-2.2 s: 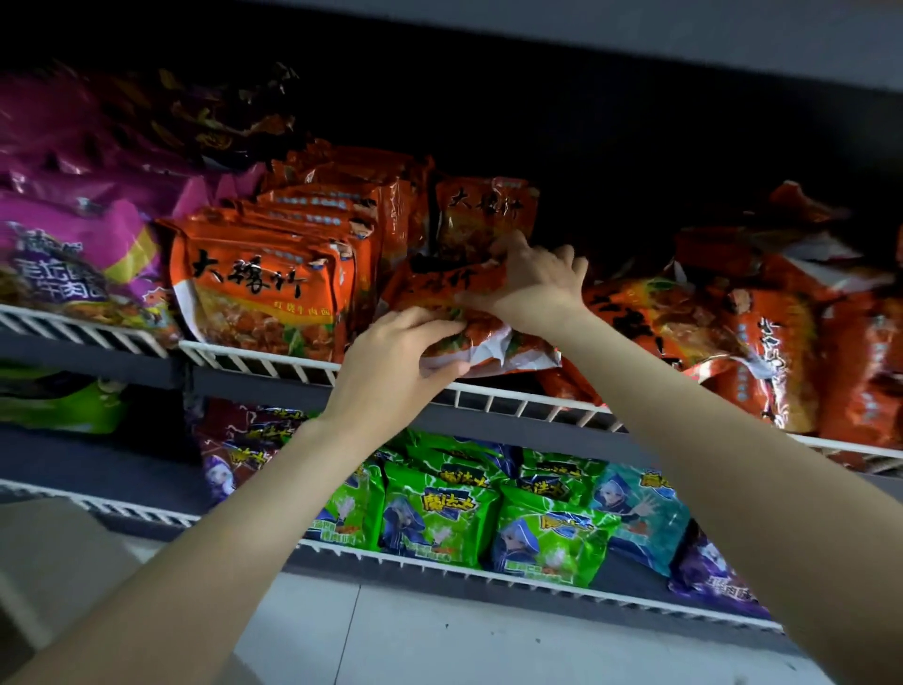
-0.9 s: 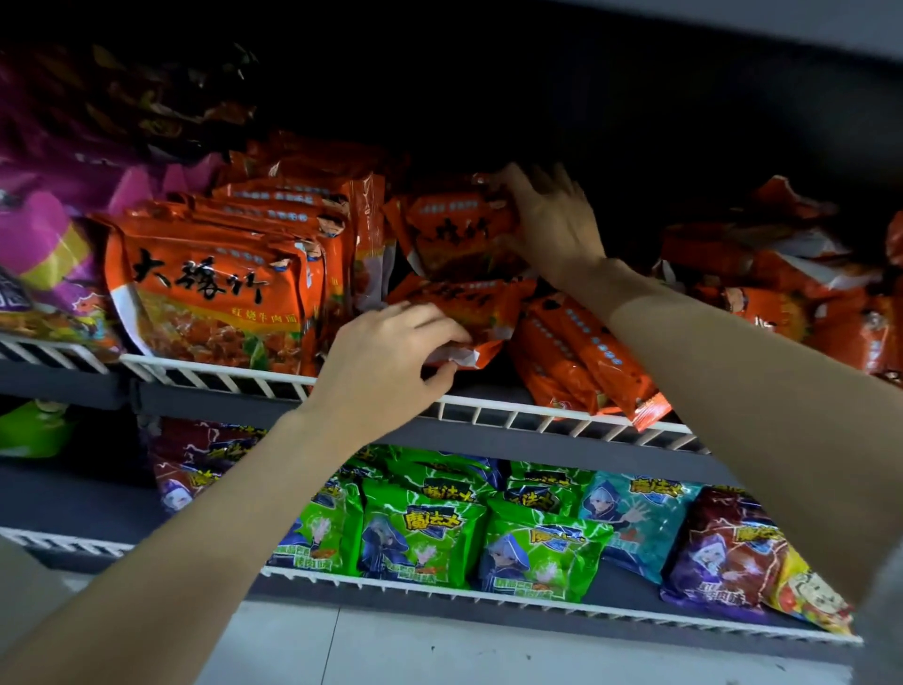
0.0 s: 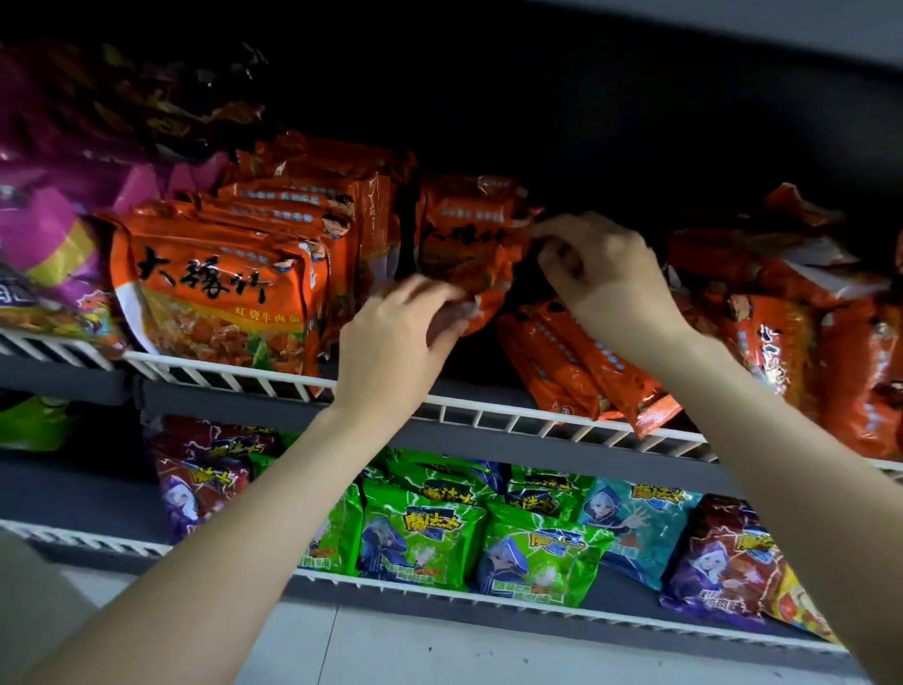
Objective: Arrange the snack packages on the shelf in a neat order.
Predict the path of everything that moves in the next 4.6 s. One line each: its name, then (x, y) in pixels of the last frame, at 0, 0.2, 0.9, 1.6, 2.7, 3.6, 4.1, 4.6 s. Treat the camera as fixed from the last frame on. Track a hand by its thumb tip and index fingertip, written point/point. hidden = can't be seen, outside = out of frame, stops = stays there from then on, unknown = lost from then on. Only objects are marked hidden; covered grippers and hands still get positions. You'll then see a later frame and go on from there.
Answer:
orange noodle packet: (477, 280) (487, 273) (493, 223) (497, 232) (478, 228) (490, 215) (490, 215) hidden
orange noodle packet: (621, 364) (621, 364) (621, 364) (621, 364) (621, 364) (636, 322) (590, 303) (495, 196)
left hand: (464, 313)/(460, 295) (474, 292)/(473, 275) (459, 283)/(436, 205) (439, 242)/(486, 165) (468, 266)/(471, 205) (598, 323)/(528, 303) (540, 323)/(530, 252) (455, 174)/(472, 141)
right hand: (544, 245)/(529, 224) (523, 242)/(519, 221) (538, 216)/(520, 189) (520, 222)/(566, 142) (485, 258)/(487, 213) (617, 348)/(643, 319) (588, 318)/(606, 243) (491, 235)/(538, 185)

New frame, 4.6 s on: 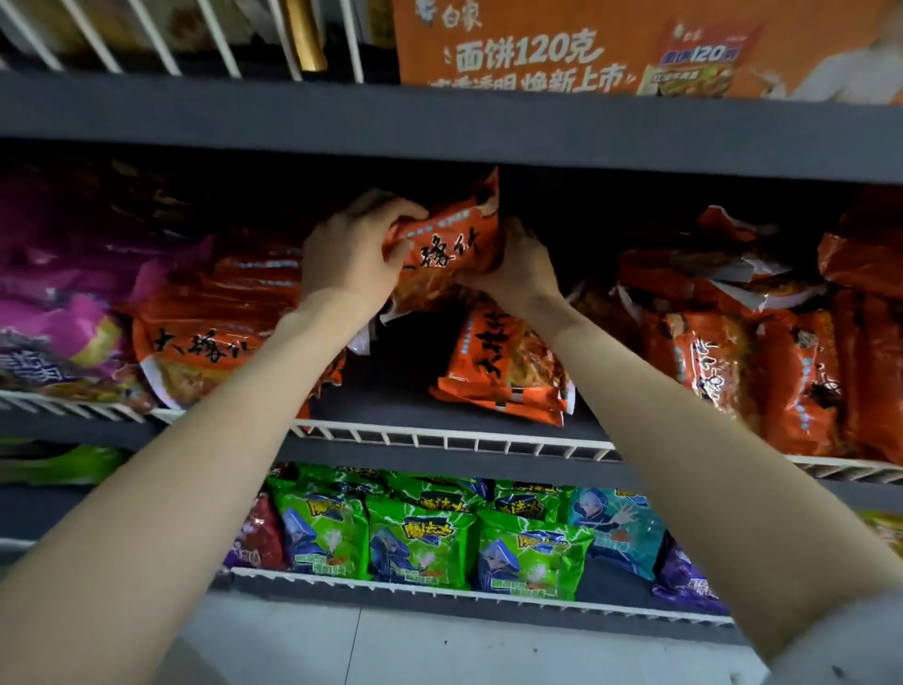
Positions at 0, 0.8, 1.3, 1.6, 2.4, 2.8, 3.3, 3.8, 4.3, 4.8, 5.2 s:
orange noodle packet: (440, 254) (445, 279) (431, 286) (431, 286) hidden hidden hidden hidden hidden hidden hidden
orange noodle packet: (508, 356) (508, 356) (519, 386) (506, 366) (575, 365) (491, 339) (436, 315) (436, 303) stops
orange noodle packet: (494, 398) (494, 398) (494, 398) (496, 402) (443, 316) (437, 282) hidden hidden hidden hidden hidden
left hand: (407, 237)/(418, 206) (414, 308)/(448, 240) (509, 356)/(459, 348) (486, 387)/(474, 342) (435, 292)/(428, 251) (406, 277)/(420, 227) (420, 337)/(423, 242) (420, 335)/(415, 238) (424, 330)/(404, 243) (431, 324)/(412, 245) (433, 332)/(412, 248)
right hand: (452, 277)/(494, 224) (478, 308)/(491, 280) (530, 373)/(534, 318) (516, 370)/(545, 311) (598, 363)/(648, 311) (515, 332)/(555, 288) (443, 292)/(494, 259) (457, 275)/(492, 238) (460, 277)/(503, 239) (467, 265)/(496, 233) (446, 300)/(504, 239)

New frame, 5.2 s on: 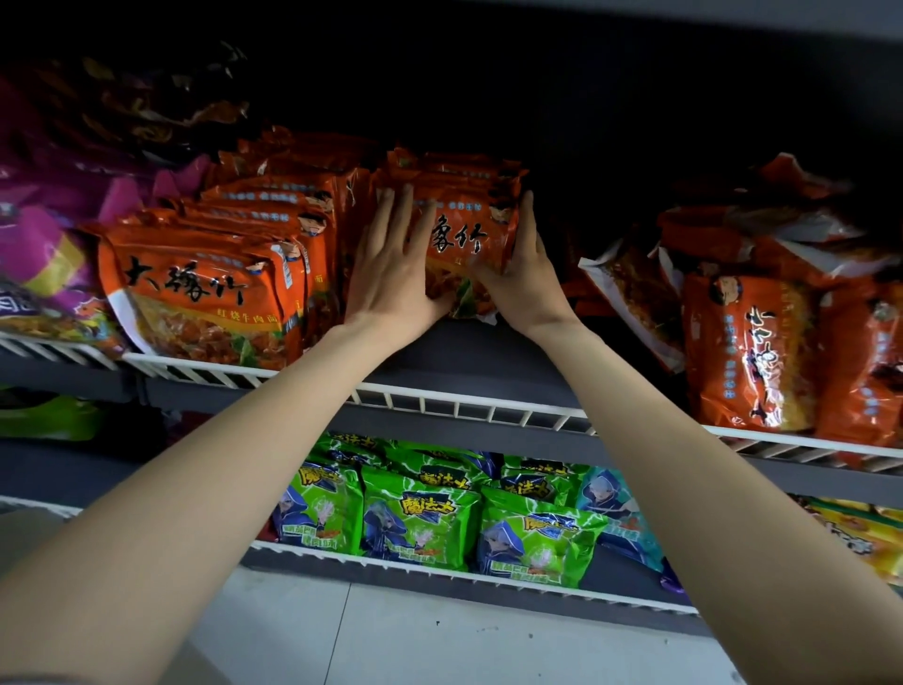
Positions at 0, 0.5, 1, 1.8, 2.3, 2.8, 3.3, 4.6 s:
orange noodle packet: (751, 350) (751, 350) (751, 350) (757, 351) (675, 319) (535, 280) (588, 317) (416, 286)
orange noodle packet: hidden hidden hidden hidden (747, 309) (594, 231) (485, 291) (437, 213)
left hand: (445, 290)/(427, 190) (453, 266)/(430, 200) (785, 360)/(696, 270) (774, 362)/(681, 265) (665, 316)/(612, 213) (521, 286)/(499, 184) (464, 279)/(462, 235) (388, 326)/(408, 200)
right hand: (462, 253)/(531, 188) (503, 269)/(544, 204) (838, 400)/(848, 352) (799, 382)/(876, 280) (784, 385)/(852, 280) (566, 299)/(625, 191) (601, 325)/(648, 264) (420, 287)/(479, 228)

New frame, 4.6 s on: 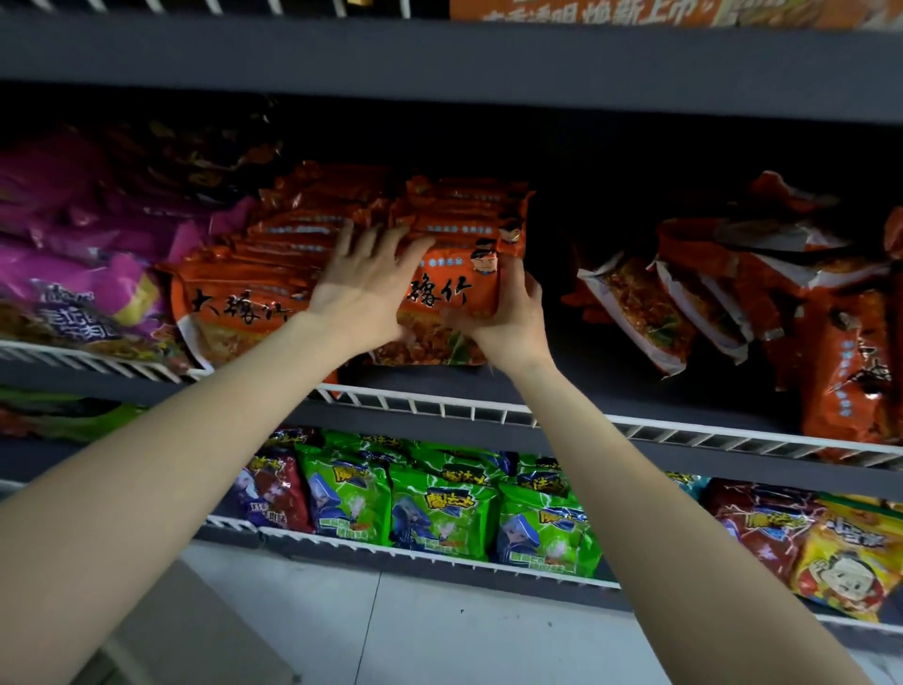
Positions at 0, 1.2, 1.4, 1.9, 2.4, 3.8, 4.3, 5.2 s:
orange noodle packet: (638, 314) (630, 300) (626, 297) (610, 338) (577, 367) (444, 306) (439, 309) (423, 305)
orange noodle packet: (783, 195) (783, 195) (783, 195) (783, 195) (783, 195) (783, 195) (783, 195) (777, 215)
left hand: (411, 339)/(426, 227) (485, 313)/(486, 271) (458, 332)/(458, 273) (457, 336)/(465, 266) (451, 315)/(462, 267) (441, 343)/(420, 239) (432, 320)/(410, 241) (734, 310)/(756, 226)
right hand: (438, 305)/(490, 249) (626, 347)/(654, 291) (646, 338)/(645, 287) (635, 342)/(683, 325) (617, 383)/(647, 329) (466, 317)/(516, 249) (522, 341)/(540, 289) (797, 379)/(828, 295)

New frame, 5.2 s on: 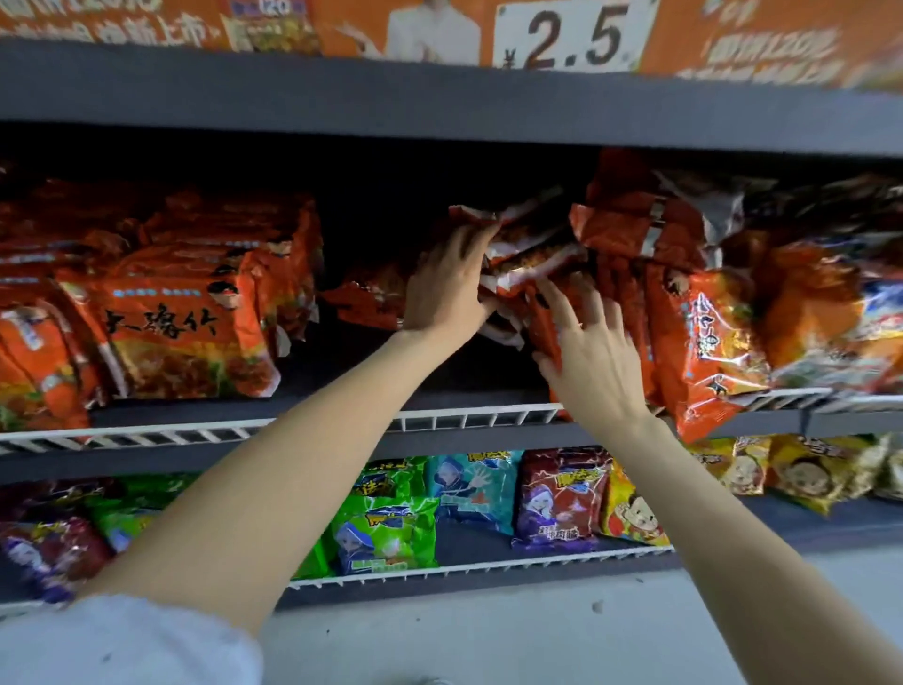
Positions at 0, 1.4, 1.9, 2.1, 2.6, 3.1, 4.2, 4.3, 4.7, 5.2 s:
orange noodle packet: (501, 322) (501, 322) (413, 371) (397, 358) (268, 303) (214, 308) (143, 356) stops
orange noodle packet: (533, 268) (398, 331) (422, 318) (424, 318) (412, 346) (377, 385) stops
orange noodle packet: (505, 212) (434, 262) (455, 257) (459, 257) (450, 264) (450, 264) (450, 263) (448, 259) (424, 280) (428, 321)
left hand: (492, 299)/(492, 223) (394, 341)/(339, 286) (380, 373)/(329, 292) (356, 368)/(345, 299) (206, 327)/(193, 256) (160, 360)/(107, 299) (324, 353)/(335, 307) (371, 333)/(361, 283) (343, 285)/(333, 269) (406, 341)/(359, 287)
right hand: (542, 353)/(550, 279) (431, 327)/(481, 312) (448, 315)/(494, 304) (467, 315)/(503, 298) (461, 344)/(488, 322) (236, 342)/(293, 294) (480, 322)/(479, 271) (489, 303)/(475, 242) (469, 288)/(444, 279) (452, 339)/(468, 299)

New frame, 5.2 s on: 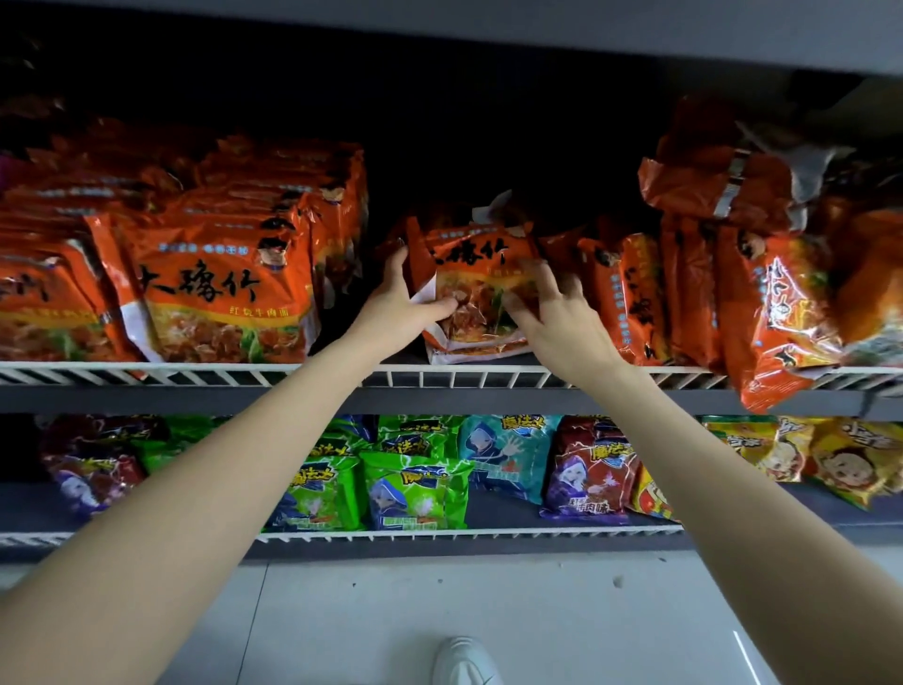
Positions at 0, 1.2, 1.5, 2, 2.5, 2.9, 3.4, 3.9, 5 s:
orange noodle packet: (477, 280) (508, 299) (504, 299) (500, 314) (485, 323) stops
orange noodle packet: hidden (429, 246) (430, 246) (402, 202) (435, 224) (418, 226) (428, 202) (431, 189) (417, 185)
left hand: (457, 297)/(409, 240) (393, 275)/(403, 231) (398, 281)/(416, 258) (380, 203)/(403, 203) (378, 257)/(393, 193) (416, 232)/(397, 193) (403, 236)/(384, 176) (387, 248)/(397, 198) (321, 223)/(329, 187)
right hand: (505, 296)/(521, 257) (472, 274)/(486, 272) (468, 287)/(477, 273) (428, 257)/(453, 241) (449, 243)/(475, 187) (448, 229)/(437, 180) (410, 229)/(420, 165) (406, 211)/(388, 155) (414, 229)/(416, 182)

